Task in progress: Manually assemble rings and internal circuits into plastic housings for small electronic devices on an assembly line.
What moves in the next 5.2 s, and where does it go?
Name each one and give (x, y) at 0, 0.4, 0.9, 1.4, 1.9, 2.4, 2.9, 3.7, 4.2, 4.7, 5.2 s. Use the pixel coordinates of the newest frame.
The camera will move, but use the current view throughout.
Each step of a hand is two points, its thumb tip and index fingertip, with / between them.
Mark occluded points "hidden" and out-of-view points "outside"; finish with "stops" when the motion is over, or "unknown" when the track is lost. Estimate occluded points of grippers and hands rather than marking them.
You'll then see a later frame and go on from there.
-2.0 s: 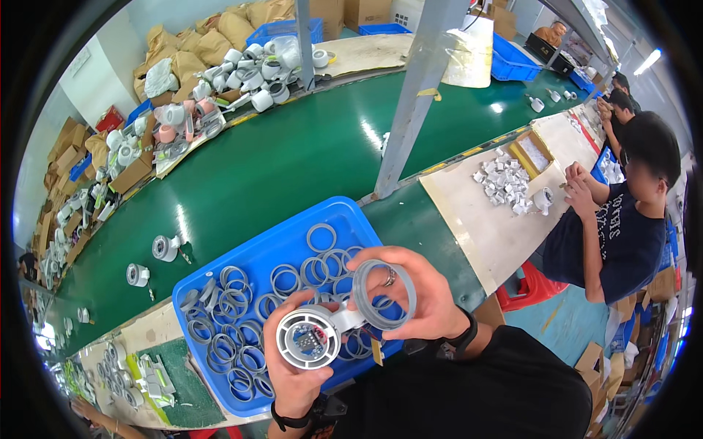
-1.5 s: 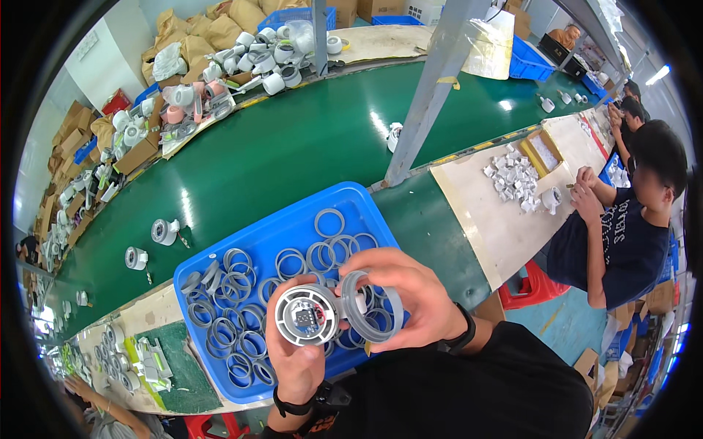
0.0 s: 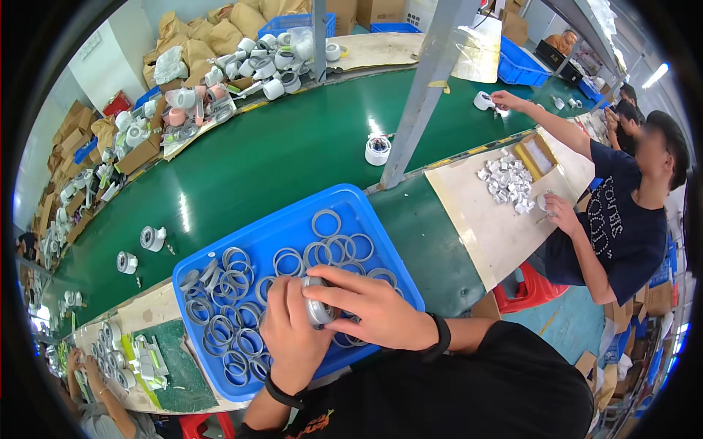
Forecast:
white plastic housing with circuit board: (311, 302) (356, 328) (346, 321) (327, 278) (347, 254) (223, 190) (212, 196) stops
gray plastic ring: (320, 301) (366, 330) (351, 313) (336, 277) (352, 239) (220, 189) (207, 194) stops
white plastic housing with circuit board: (378, 150) (378, 150) (378, 150) (378, 150) (378, 150) (378, 150) (344, 155) (338, 250) (334, 346) (318, 334) (301, 320)
gray plastic ring: hidden hidden hidden hidden hidden hidden hidden (353, 271) (334, 307) (324, 331) (358, 288)
left hand: (328, 310)/(299, 280) (359, 332)/(362, 294) (324, 317)/(309, 275) (257, 239)/(273, 224) (330, 294)/(328, 226) (229, 200)/(217, 171) (347, 164)/(324, 154) (217, 330)/(189, 294) (298, 370)/(280, 320) (296, 361)/(268, 314) (322, 354)/(289, 291)
right hand: (333, 321)/(311, 293) (346, 294)/(314, 268) (324, 346)/(314, 301) (288, 292)/(289, 243) (325, 275)/(319, 207) (396, 226)/(399, 186) (352, 280)/(341, 241) (355, 294)/(348, 286) (323, 300)/(317, 299) (350, 350)/(293, 293) (373, 328)/(338, 259)

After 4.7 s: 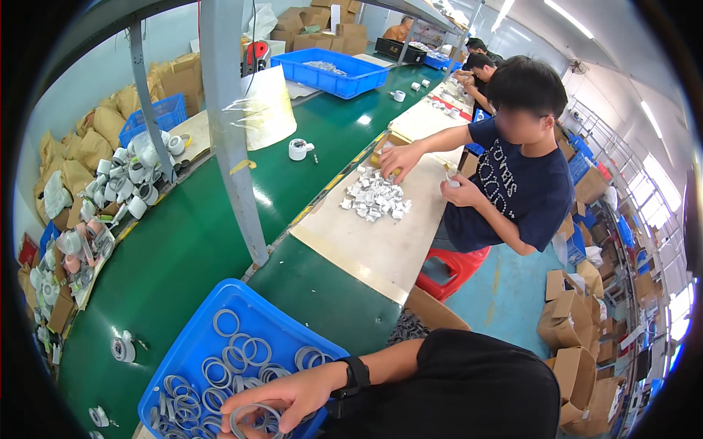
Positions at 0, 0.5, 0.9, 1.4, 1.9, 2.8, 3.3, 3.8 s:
white plastic housing with circuit board: (256, 428) (239, 422) (236, 422) (233, 424) (248, 429) (240, 417) (236, 409) (246, 413)
gray plastic ring: (256, 424) (235, 388) (219, 399) (228, 404) (223, 395) (243, 406) (256, 404) (256, 415)
left hand: outside/(223, 422) outside/(220, 400) outside/(221, 397) outside/(218, 397) outside/(236, 400) (270, 436)/(221, 393) (272, 422)/(214, 390) (261, 407)/(221, 394)
right hand: (285, 429)/(216, 404) (285, 408)/(228, 366) (288, 423)/(229, 378) (296, 424)/(238, 366) (291, 409)/(235, 348) (303, 425)/(261, 390) (290, 424)/(255, 406) (244, 424)/(207, 392)

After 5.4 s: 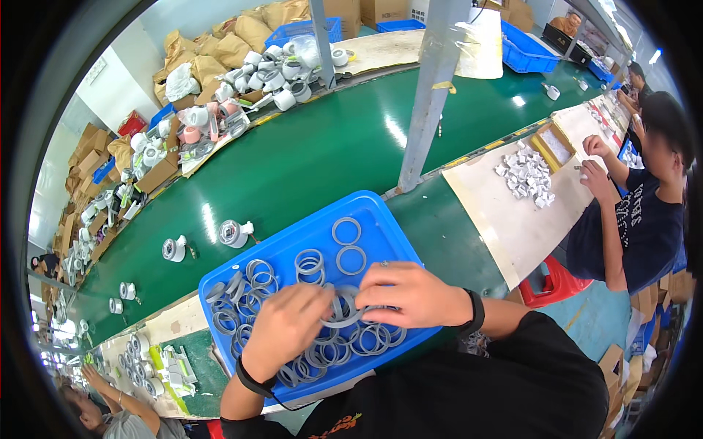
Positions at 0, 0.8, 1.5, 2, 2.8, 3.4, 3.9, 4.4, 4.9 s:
white plastic housing with circuit board: hidden hidden (430, 117) (431, 132) (409, 349) (333, 332) (317, 323) (311, 322) (320, 324)
gray plastic ring: (343, 308) (389, 285) hidden hidden (433, 335) (379, 311) (382, 320) (376, 315) (336, 320)
left hand: (326, 313)/(332, 289) (315, 318)/(308, 299) (257, 343)/(247, 324) (258, 344)/(246, 326) (345, 336)/(296, 308) (363, 366)/(314, 311) (340, 355)/(311, 293) (346, 349)/(303, 293) (351, 322)/(322, 291)
right hand: (367, 317)/(363, 305) (397, 319)/(372, 263) (422, 128)/(416, 104) (426, 134)/(413, 121) (346, 351)/(306, 323) (388, 354)/(363, 282) (381, 359)/(374, 299) (373, 352)/(370, 301) (350, 339)/(329, 300)

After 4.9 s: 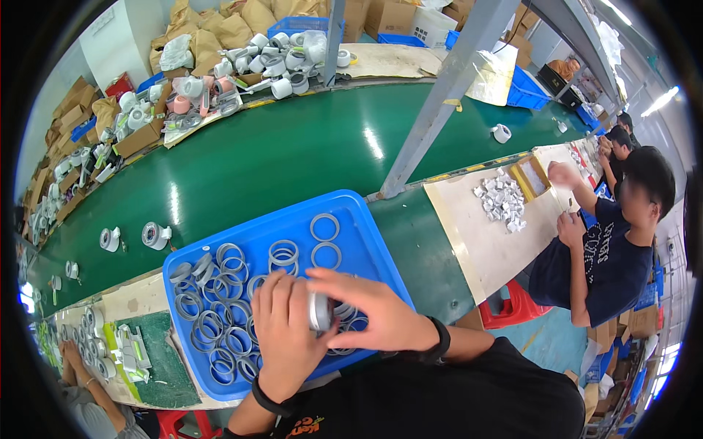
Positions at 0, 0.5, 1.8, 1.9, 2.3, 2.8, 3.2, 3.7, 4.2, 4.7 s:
white plastic housing with circuit board: (313, 311) (335, 293) (217, 206) (208, 214) (208, 214) (208, 214) (208, 214) (208, 214) (208, 214) hidden
gray plastic ring: (323, 311) (344, 291) (211, 203) (204, 208) (204, 208) (204, 208) (204, 208) (204, 208) (204, 208) hidden
gray plastic ring: (326, 256) (326, 256) (326, 256) (326, 256) (316, 267) (346, 311) (355, 334) (344, 277) (303, 265) (256, 249)
left hand: (327, 316)/(304, 281) (355, 305)/(327, 263) (212, 215)/(196, 192) (208, 223)/(192, 196) (288, 294)/(293, 261) (312, 313)/(329, 306) (339, 333)/(358, 328) (290, 322)/(294, 278) (252, 301)/(247, 268) (254, 290)/(250, 259)
right hand: (328, 334)/(311, 290) (330, 272)/(303, 238) (347, 295)/(329, 275) (348, 283)/(331, 265) (335, 275)/(330, 267) (367, 346)/(316, 277) (367, 358)/(330, 308) (350, 309)/(323, 253) (316, 288)/(285, 264) (257, 274)/(236, 242)

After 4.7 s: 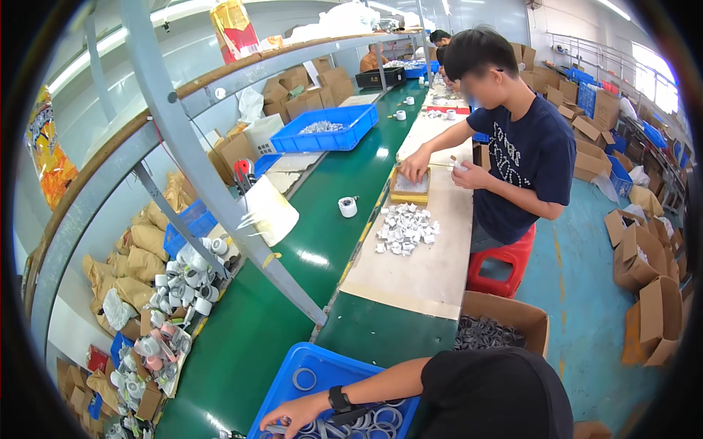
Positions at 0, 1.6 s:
right hand: (293, 438)/(263, 429) (304, 429)/(277, 419)

